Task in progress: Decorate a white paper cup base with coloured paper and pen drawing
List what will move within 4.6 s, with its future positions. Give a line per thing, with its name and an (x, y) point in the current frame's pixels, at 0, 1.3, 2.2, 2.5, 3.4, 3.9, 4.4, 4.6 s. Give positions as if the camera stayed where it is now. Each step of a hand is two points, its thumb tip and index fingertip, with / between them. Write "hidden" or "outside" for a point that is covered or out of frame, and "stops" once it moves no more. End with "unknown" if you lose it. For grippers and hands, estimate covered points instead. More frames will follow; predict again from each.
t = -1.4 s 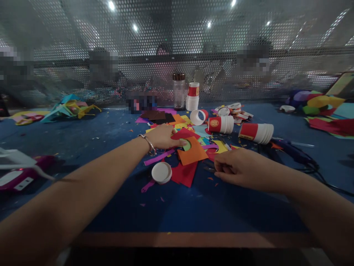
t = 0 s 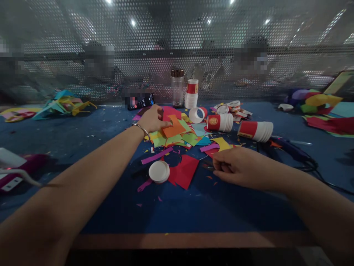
red paper sheet: (185, 171) (185, 171) (187, 160) (180, 138) (204, 146) (205, 144) (214, 139) (214, 138)
left hand: (173, 127)/(165, 112) (166, 155)/(167, 154) (190, 152)/(188, 149) (179, 132)/(177, 124) (196, 131)/(186, 126) (197, 152)/(191, 156) (194, 143)/(186, 150) (186, 139)/(185, 143)
right hand: (218, 174)/(221, 176) (218, 173)/(223, 175) (217, 174)/(226, 177) (214, 173)/(226, 175) (210, 144)/(220, 154) (202, 141)/(217, 151) (211, 136)/(223, 145) (213, 134)/(225, 145)

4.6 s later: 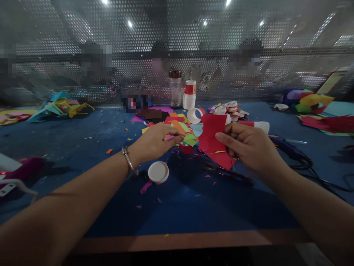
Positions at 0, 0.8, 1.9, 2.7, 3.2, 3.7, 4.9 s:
red paper sheet: (213, 138) (198, 137) (180, 125) (170, 120) (179, 125) (181, 128) (186, 132)
dark thread snips: (224, 174) (224, 174) hidden (215, 170) (211, 156) (207, 158) (211, 137)
left hand: (185, 140)/(184, 143) (187, 144)/(183, 138) (186, 132)/(185, 127) (177, 127)/(176, 124) (189, 133)/(196, 139) (191, 133)/(198, 144) (185, 143)/(187, 141)
right hand: (212, 135)/(223, 145) (205, 140)/(215, 150) (207, 168)/(214, 170) (225, 177)/(227, 176) (212, 154)/(216, 158) (206, 154)/(208, 159) (211, 134)/(219, 149)

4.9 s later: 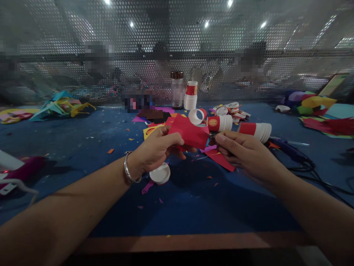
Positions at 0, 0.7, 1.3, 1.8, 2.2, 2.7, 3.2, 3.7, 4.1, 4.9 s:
red paper sheet: (189, 133) (191, 139) (192, 139) (196, 145) (200, 149) (201, 150) (204, 154) (206, 157) (207, 158) (204, 151)
left hand: (187, 144)/(189, 142) (190, 149)/(186, 147) (201, 142)/(194, 134) (201, 146)/(198, 144) (205, 149)/(202, 148) (204, 148)/(203, 150) (212, 151)/(205, 154) (213, 155)/(206, 156) (216, 158)/(204, 159) (205, 151)/(200, 153)
right hand: (213, 135)/(221, 150) (214, 139)/(219, 154) (213, 138)/(222, 155) (209, 141)/(217, 157) (208, 143)/(215, 158) (208, 142)/(216, 159) (206, 144)/(213, 159) (205, 145)/(212, 159) (205, 145)/(212, 160) (203, 146)/(210, 152)

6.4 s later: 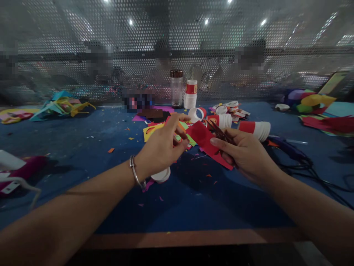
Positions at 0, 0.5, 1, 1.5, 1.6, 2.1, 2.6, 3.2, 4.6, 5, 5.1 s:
red paper sheet: (202, 137) (186, 128) (190, 136) (207, 130) (208, 128) (224, 120) (214, 129) (192, 160) (228, 119) (222, 125) (214, 133)
dark thread snips: (221, 134) (218, 134) (214, 144) (222, 131) (227, 128) (247, 116) (236, 128) (213, 162) (257, 116) (245, 124) (239, 134)
left hand: (190, 141)/(189, 122) (187, 130)/(179, 116) (194, 139)/(189, 137) (183, 116)/(188, 125) (178, 113)/(184, 119) (161, 122)/(162, 117) (192, 127)/(199, 141) (147, 107)/(151, 107) (174, 130)/(174, 136) (178, 126)/(178, 136) (188, 127)/(191, 139)
right hand: (205, 140)/(212, 143) (204, 140)/(211, 143) (203, 149)/(202, 141) (207, 138)/(215, 138) (211, 134)/(221, 135) (226, 123)/(240, 127) (220, 134)/(225, 135) (207, 163)/(202, 162) (233, 122)/(248, 127) (225, 132)/(233, 134) (221, 139)/(227, 138)

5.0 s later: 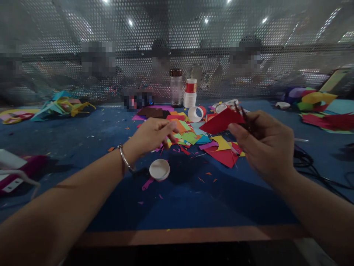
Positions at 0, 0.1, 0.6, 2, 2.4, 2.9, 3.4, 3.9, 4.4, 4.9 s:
red paper sheet: (221, 121) (213, 130) (193, 139) (182, 123) (188, 129) (196, 135) (197, 136) (193, 141) (194, 143) (192, 141)
dark thread snips: (243, 120) (237, 130) (218, 150) (218, 139) (214, 137) (216, 136) (216, 137) (208, 139) (209, 141) (211, 142)
left hand: (176, 123)/(177, 134) (187, 124)/(190, 137) (194, 141)/(191, 124) (190, 130)/(176, 112) (193, 134)/(181, 116) (202, 141)/(189, 120) (205, 144)/(191, 121) (204, 153)/(196, 137) (199, 152)/(198, 145) (201, 146)/(195, 143)
right hand: (224, 129)/(231, 130) (220, 136)/(226, 134) (211, 153)/(206, 151) (206, 144)/(209, 145) (202, 141)/(207, 146) (201, 140)/(210, 146) (201, 143)/(208, 147) (196, 149)/(205, 150) (197, 152)/(204, 152) (200, 151)/(204, 146)

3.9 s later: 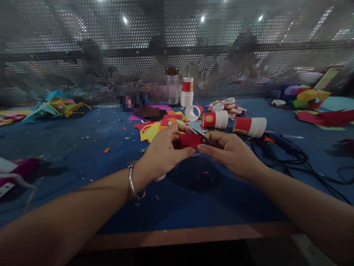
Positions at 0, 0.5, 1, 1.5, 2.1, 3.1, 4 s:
red paper sheet: (190, 140) (190, 143) (188, 141) (192, 145) (195, 145) (195, 138) (181, 127)
dark thread snips: (205, 138) (205, 140) (208, 141) (212, 142) (211, 139) (213, 137) (204, 142)
left hand: (200, 152)/(193, 136) (195, 151)/(194, 144) (198, 146)/(191, 143) (190, 143)/(199, 153) (193, 150)/(198, 155) (197, 143)/(199, 140) (174, 128)/(178, 128)
right hand: (192, 148)/(201, 150) (193, 152)/(200, 152) (196, 150)/(201, 145) (200, 146)/(202, 148) (200, 145)/(203, 145) (200, 143)/(206, 147) (203, 135)/(200, 152)

